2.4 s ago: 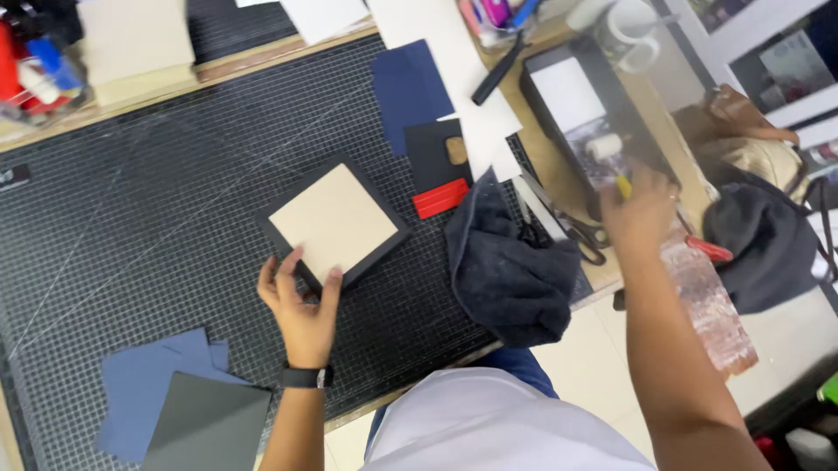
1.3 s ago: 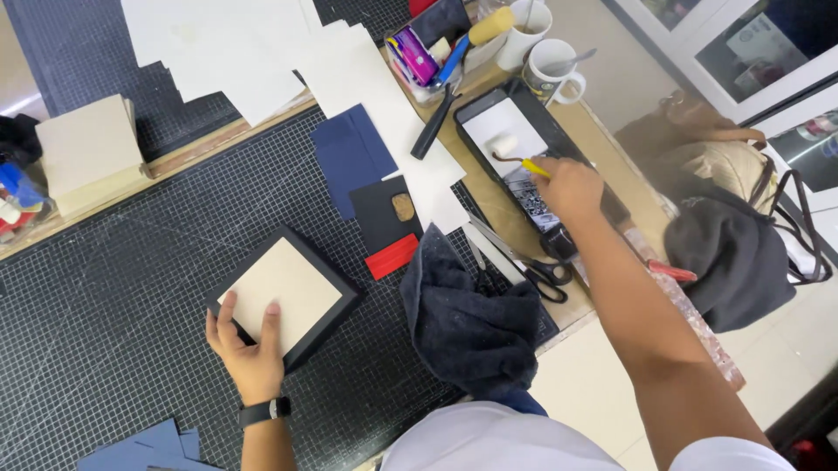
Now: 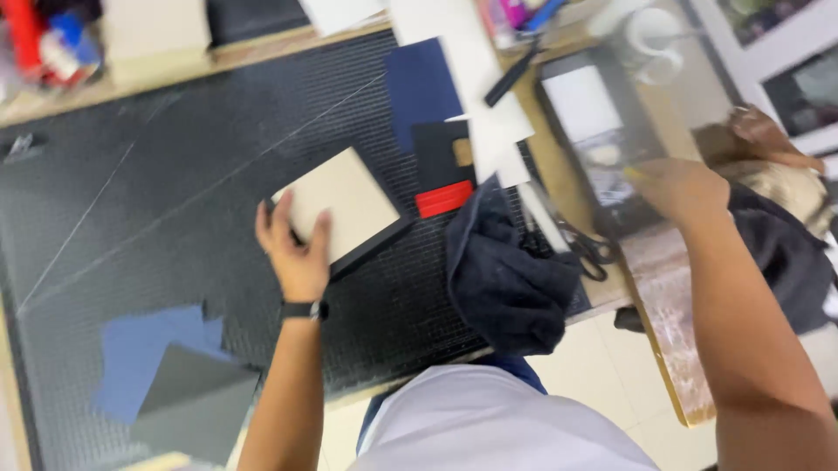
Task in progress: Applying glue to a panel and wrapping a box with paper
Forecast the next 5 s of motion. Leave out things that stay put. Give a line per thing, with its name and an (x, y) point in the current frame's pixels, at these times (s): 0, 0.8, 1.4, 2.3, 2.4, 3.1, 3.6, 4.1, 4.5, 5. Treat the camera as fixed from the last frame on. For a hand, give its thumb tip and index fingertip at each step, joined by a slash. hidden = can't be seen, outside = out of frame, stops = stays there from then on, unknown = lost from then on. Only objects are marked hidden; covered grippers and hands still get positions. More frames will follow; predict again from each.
small glue roller with yellow handle: (623, 170) (341, 204) (386, 234) (356, 210) (356, 214) (629, 125) (624, 146) (629, 179) (617, 161) (634, 184)
black box with beige panel: (335, 209) (339, 206) (340, 210) (351, 199) (355, 194) (334, 210) (330, 209) (334, 211) stops
left hand: (324, 219)/(288, 197) (279, 194)/(262, 173) (279, 197)/(264, 176) (287, 231)/(265, 223) (287, 230)/(278, 228) (270, 213)/(285, 221) (280, 210)/(296, 224) (287, 207)/(302, 226) (280, 215)/(299, 228) (270, 233)/(292, 228)
right hand: (621, 168)/(634, 167) (374, 232)/(355, 207) (409, 257)/(411, 244) (382, 238)/(387, 228) (383, 240)/(385, 228) (629, 163)/(649, 144) (638, 165)/(637, 149) (643, 189)/(638, 178) (633, 173)/(629, 162) (627, 177)/(648, 184)

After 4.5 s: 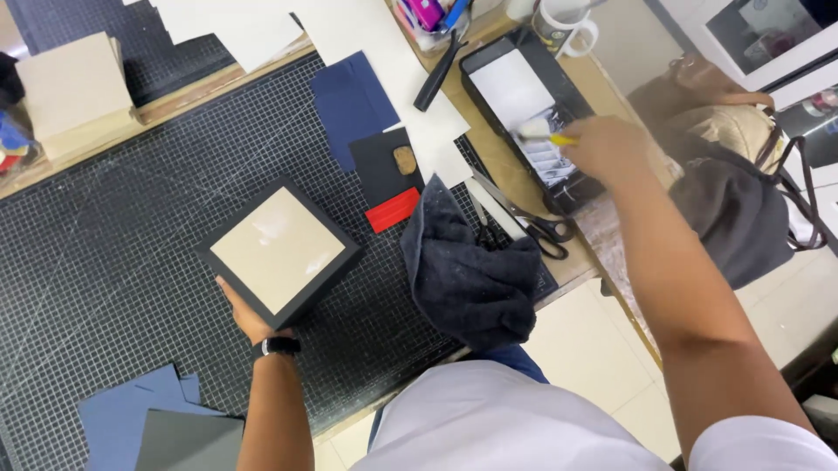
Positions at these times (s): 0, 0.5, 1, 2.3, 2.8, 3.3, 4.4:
small glue roller with yellow handle: (550, 137) (565, 159) (561, 129) (229, 281) (256, 318) (209, 290) (224, 308)
black box with beige panel: (279, 253) (282, 253) (290, 244) (292, 237) stops
left hand: (221, 267)/(252, 272) (220, 285)/(247, 273) (224, 279)/(252, 291) (233, 275)/(261, 274) (228, 276)/(259, 274) stops
right hand: (566, 146)/(562, 135) (553, 154)/(581, 154) (572, 143)/(580, 125) (259, 298)/(262, 280) (271, 324)/(282, 310) (235, 302)/(244, 289) (251, 325)/(274, 313)

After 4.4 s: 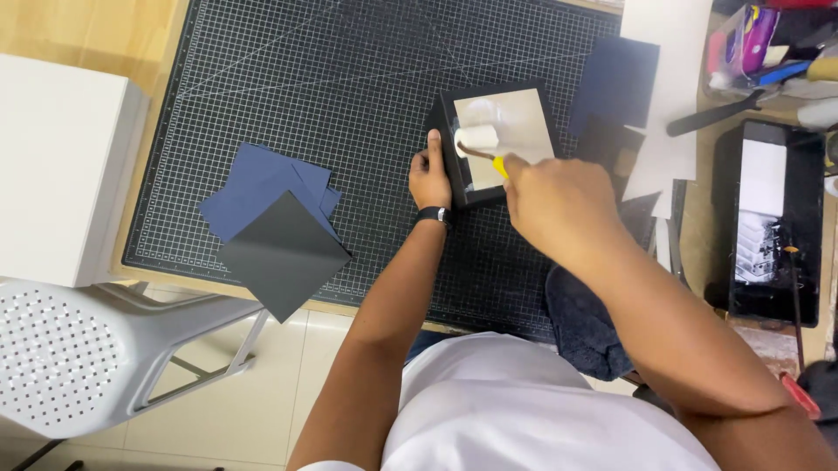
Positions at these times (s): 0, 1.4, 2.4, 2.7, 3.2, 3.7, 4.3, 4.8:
small glue roller with yellow handle: (494, 157) (524, 185) (508, 175) (501, 178) (560, 179) (571, 178) (595, 184) (617, 177)
left hand: (434, 134)/(441, 154) (431, 133)/(441, 159) (421, 126)/(427, 158) (420, 126)/(429, 155) (421, 125)/(417, 164) stops
right hand: (511, 186)/(519, 192) (568, 208)/(537, 186) (554, 182)/(522, 168) (556, 185)/(521, 172) (609, 187)/(585, 172) (618, 189)/(595, 170) (641, 199)/(623, 176) (662, 206)/(651, 174)

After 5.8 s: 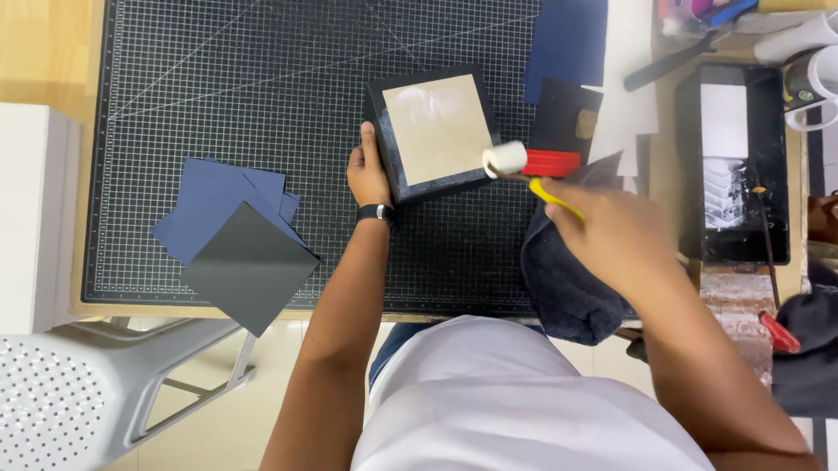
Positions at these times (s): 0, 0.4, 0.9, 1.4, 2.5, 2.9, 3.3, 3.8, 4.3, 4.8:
small glue roller with yellow handle: (528, 181) (506, 141) (514, 165) (489, 120) (512, 132) (456, 112) (438, 140) (402, 104) (417, 157) (417, 165)
right hand: (559, 211)/(542, 194) (527, 173)/(518, 150) (541, 199)/(528, 174) (509, 147)/(497, 131) (548, 145)/(532, 128) (480, 143)/(468, 124) (466, 163)/(452, 150) (423, 129)/(419, 115) (442, 173)/(435, 164) (440, 187)/(440, 179)

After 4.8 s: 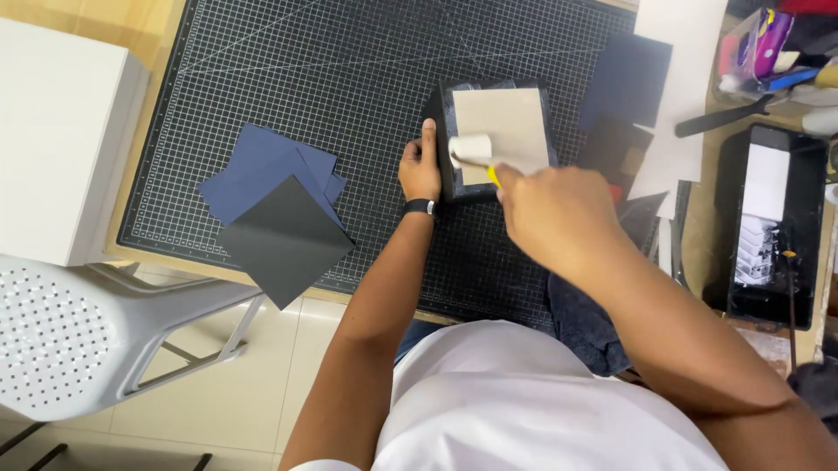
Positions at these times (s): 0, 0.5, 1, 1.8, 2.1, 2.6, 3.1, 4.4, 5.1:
small glue roller with yellow handle: (488, 167) (489, 194) (517, 162) (523, 87) (514, 82) (510, 83) (527, 88) (530, 87) (581, 101)
left hand: (431, 124)/(437, 144) (431, 124)/(436, 144) (428, 125)/(438, 150) (429, 121)/(428, 154) (427, 122)/(431, 153) (427, 121)/(427, 155) stops
right hand: (510, 192)/(506, 185) (513, 220)/(504, 206) (545, 185)/(533, 164) (568, 88)/(539, 74) (558, 84)/(530, 71) (553, 87)/(525, 73) (569, 95)/(540, 81) (571, 94)/(544, 80) (626, 103)/(600, 90)

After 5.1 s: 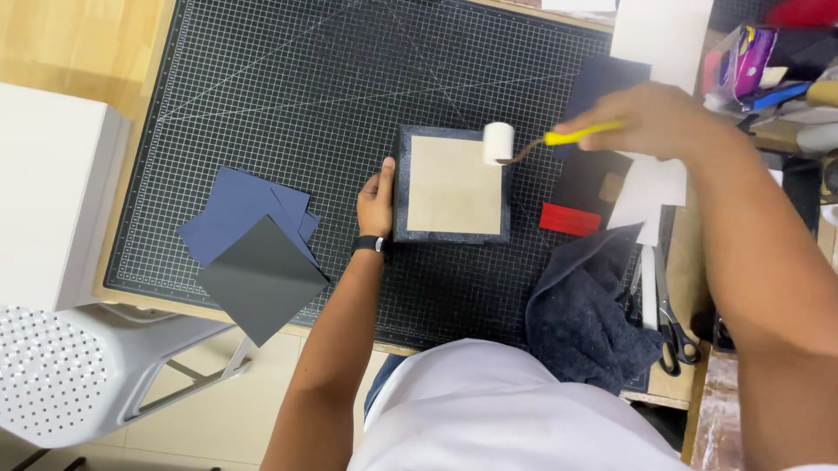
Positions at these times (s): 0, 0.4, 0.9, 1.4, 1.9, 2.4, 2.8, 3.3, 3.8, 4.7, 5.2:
small glue roller with yellow handle: (540, 140) (552, 144) (572, 132) (554, 164) (544, 152) (527, 178) (537, 256) (533, 262) (558, 236) (561, 215) (548, 217)
left hand: (391, 163)/(389, 196) (390, 162)/(389, 196) (390, 162)/(390, 196) (392, 165)/(400, 184) (393, 165)/(400, 182) (392, 166)/(399, 184) (393, 168)/(402, 187) (398, 169)/(406, 185) (397, 170)/(401, 202) (395, 170)/(395, 204) (397, 170)/(394, 206)
right hand: (583, 143)/(559, 128) (594, 149)/(572, 132) (606, 153)/(598, 128) (583, 188)/(574, 166) (560, 181)/(558, 159) (533, 210)/(538, 187) (552, 300)/(551, 278) (542, 303)/(544, 276) (599, 260)/(582, 238) (613, 225)/(586, 207) (598, 226)/(570, 210)

